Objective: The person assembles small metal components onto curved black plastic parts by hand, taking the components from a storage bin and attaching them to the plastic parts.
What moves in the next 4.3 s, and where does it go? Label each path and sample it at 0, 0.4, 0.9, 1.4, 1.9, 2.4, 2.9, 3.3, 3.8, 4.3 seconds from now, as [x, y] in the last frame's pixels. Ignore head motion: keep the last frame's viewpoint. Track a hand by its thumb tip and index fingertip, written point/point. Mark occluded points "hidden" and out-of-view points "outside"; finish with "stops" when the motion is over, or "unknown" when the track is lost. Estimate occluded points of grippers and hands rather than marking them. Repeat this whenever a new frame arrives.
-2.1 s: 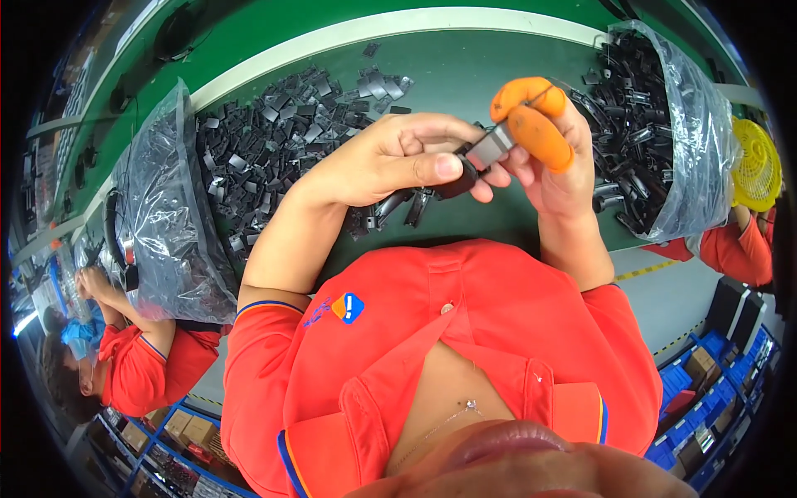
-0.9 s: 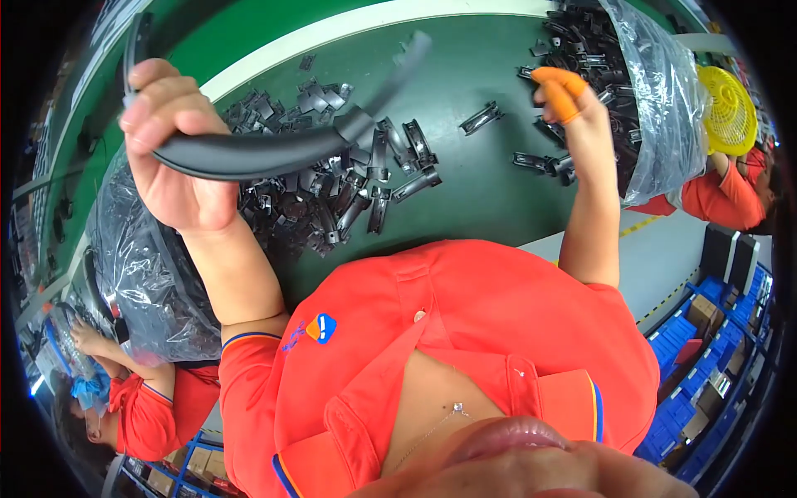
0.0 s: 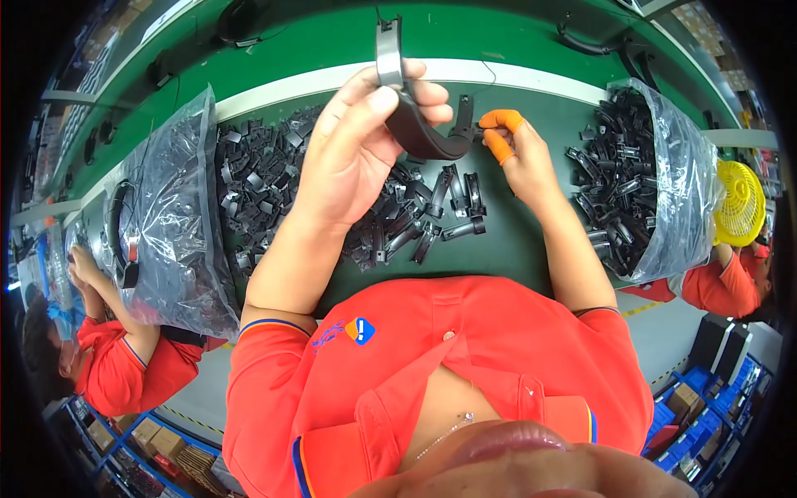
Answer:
black headphone headband with metal sliders: [421, 137] [451, 140] [472, 154] [475, 168] [479, 179] [481, 181] [486, 192] [491, 190] [471, 170] [478, 165]
small black cover clip: [479, 128] [527, 133] [484, 159] [482, 172] [474, 178] [475, 181] [480, 192] [485, 189] [475, 177] [464, 164]
left hand: [378, 90]/[412, 65] [445, 124]/[460, 96] [477, 174]/[476, 120] [479, 180]/[484, 143] [485, 188]/[490, 163] [486, 190]/[485, 164] [487, 202]/[483, 171] [491, 197]/[485, 175] [433, 128]/[469, 161] [450, 149]/[482, 174]
right hand: [489, 134]/[487, 122] [539, 134]/[530, 119] [512, 163]/[516, 144] [527, 149]/[501, 105] [497, 165]/[488, 133] [503, 164]/[485, 138] [521, 168]/[502, 147] [517, 169]/[505, 141] [475, 183]/[475, 122] [460, 187]/[463, 135]

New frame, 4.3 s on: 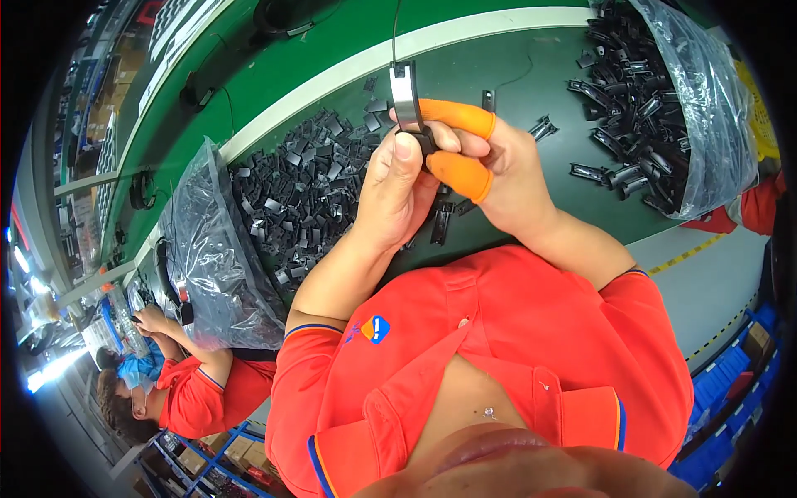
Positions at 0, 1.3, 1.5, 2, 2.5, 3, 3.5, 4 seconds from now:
black headphone headband with metal sliders: [423, 142] [448, 179] [461, 170] [471, 156] [434, 45] outside hidden hidden
black headphone headband with metal sliders: hidden hidden hidden hidden outside outside [318, 16] [262, 189]
left hand: [392, 136]/[449, 146] [508, 219]/[503, 182] [514, 180]/[498, 159] [487, 175]/[487, 164] [453, 61]/[462, 37] [313, 5]/outside [133, 24]/[125, 25] [136, 138]/[184, 69]
right hand: [430, 166]/[421, 111] [463, 192]/[444, 165] [461, 179]/[449, 153] [515, 138]/[461, 119] [531, 81]/[532, 50] [507, 109]/[501, 81] [543, 115]/[529, 95] [485, 152]/[472, 112]

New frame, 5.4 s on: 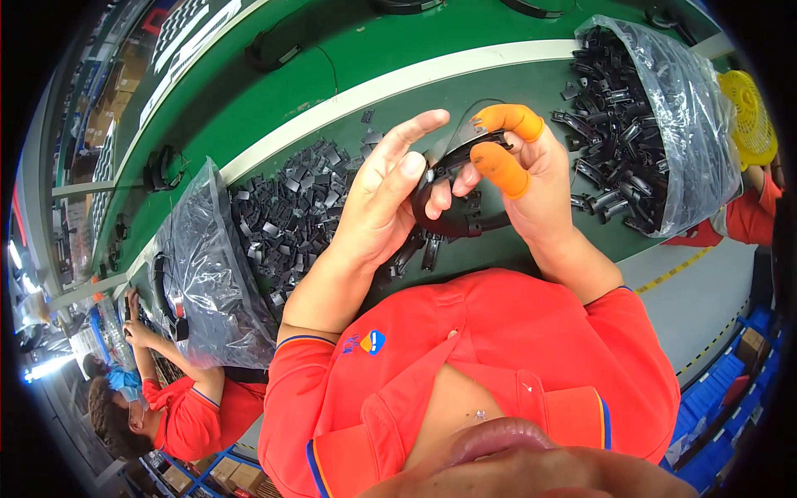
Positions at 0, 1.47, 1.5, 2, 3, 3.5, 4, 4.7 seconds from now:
black headphone headband with metal sliders: [430, 212] [431, 213] [430, 212] [437, 197] [444, 199] [452, 220] [339, 159] [422, 154]
small black cover clip: hidden hidden hidden hidden hidden hidden [472, 201] [481, 122]
left hand: [415, 149]/[438, 119] [424, 145]/[448, 147] [423, 145]/[447, 147] [419, 150]/[437, 146] [471, 213]/[468, 164] [463, 207]/[484, 194] [275, 115]/[304, 80] [434, 159]/[431, 125]
right hand: [480, 148]/[478, 121] [518, 138]/[506, 117] [518, 138]/[506, 117] [512, 129]/[494, 122] [481, 153]/[473, 147] [488, 153]/[473, 158] [492, 190]/[480, 183] [498, 130]/[487, 111]

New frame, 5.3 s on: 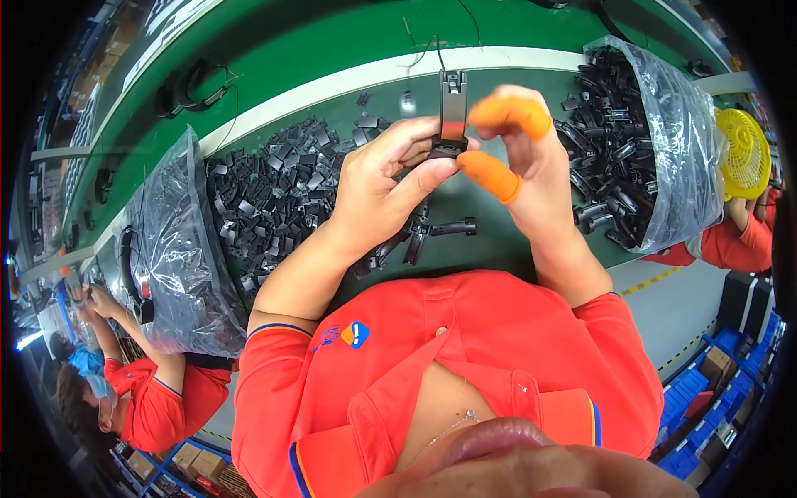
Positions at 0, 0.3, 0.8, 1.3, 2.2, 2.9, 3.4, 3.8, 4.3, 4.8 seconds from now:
black headphone headband with metal sliders: [446, 149] [454, 167] [455, 173] [470, 183] [471, 197] [472, 205] [470, 214] [473, 209] [460, 180] [466, 186]
small black cover clip: [447, 152] [456, 169] [454, 177] [471, 189] [473, 204] [473, 210] [470, 222] [475, 211] hidden hidden
left hand: [453, 168]/[450, 124] [466, 185]/[464, 144] [467, 184]/[469, 153] [474, 194]/[480, 162] [474, 214]/[490, 172] [478, 219]/[486, 177] [475, 231]/[473, 182] [485, 221]/[484, 177] [457, 177]/[472, 164] [460, 185]/[478, 186]
right hand: [472, 151]/[473, 116] [465, 152]/[447, 120] [469, 162]/[448, 142] [503, 148]/[471, 120] [536, 148]/[477, 135] [498, 186]/[479, 153] [509, 184]/[475, 161] [507, 178]/[484, 160] [450, 200]/[453, 132] [448, 216]/[437, 154]

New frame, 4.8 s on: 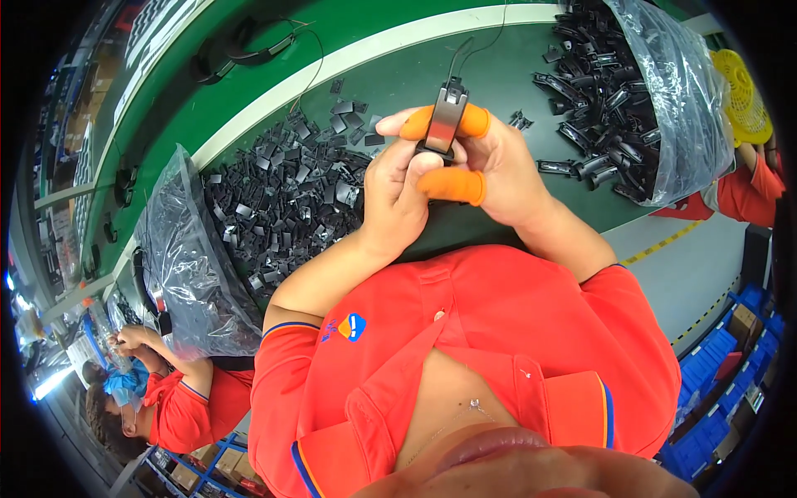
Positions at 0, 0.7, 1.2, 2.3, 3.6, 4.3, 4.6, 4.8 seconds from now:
black headphone headband with metal sliders: [436, 152] [446, 182] [451, 122] hidden hidden hidden hidden hidden
black headphone headband with metal sliders: hidden hidden hidden [335, 79] [394, 176] [404, 178] stops
left hand: [427, 152]/[453, 150] [493, 220]/[483, 171] [465, 166]/[468, 107] [258, 47]/outside [366, 104]/[401, 80] [382, 105]/[417, 104] [381, 107]/[418, 108] [383, 106]/[412, 110]
right hand: [419, 186]/[400, 125] [444, 193]/[432, 156] [452, 129]/[432, 82] [457, 108]/[432, 97] [441, 99]/[445, 74] [506, 77]/[432, 133] [485, 89]/[464, 81] [492, 92]/[474, 86]

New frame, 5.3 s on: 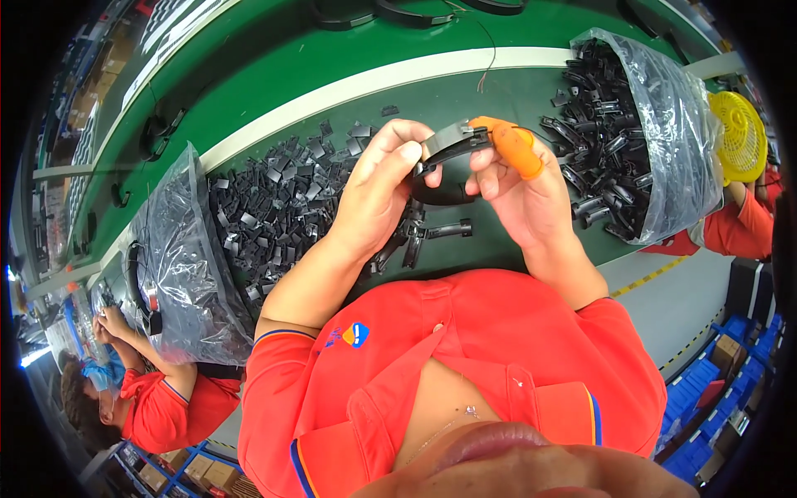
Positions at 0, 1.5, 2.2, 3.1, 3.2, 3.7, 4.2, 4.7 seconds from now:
black headphone headband with metal sliders: [430, 190] [446, 214] [283, 212] [425, 145] [425, 146] [435, 162] [454, 172] [463, 206]
small black cover clip: hidden [380, 118] hidden [435, 154] [431, 152] [437, 163] [456, 175] [468, 212]
left hand: [409, 139]/[431, 140] [445, 203]/[474, 191] [185, 149]/[203, 102] [433, 170]/[422, 118] [434, 168]/[427, 120] [444, 178]/[451, 142] [441, 172]/[458, 152] [496, 254]/[489, 189]
right hand: [516, 133]/[476, 124] [486, 139]/[467, 149] [401, 120]/[391, 107] [448, 164]/[455, 137] [449, 163]/[451, 133] [447, 149]/[426, 122] [441, 190]/[434, 129] [455, 217]/[447, 181]

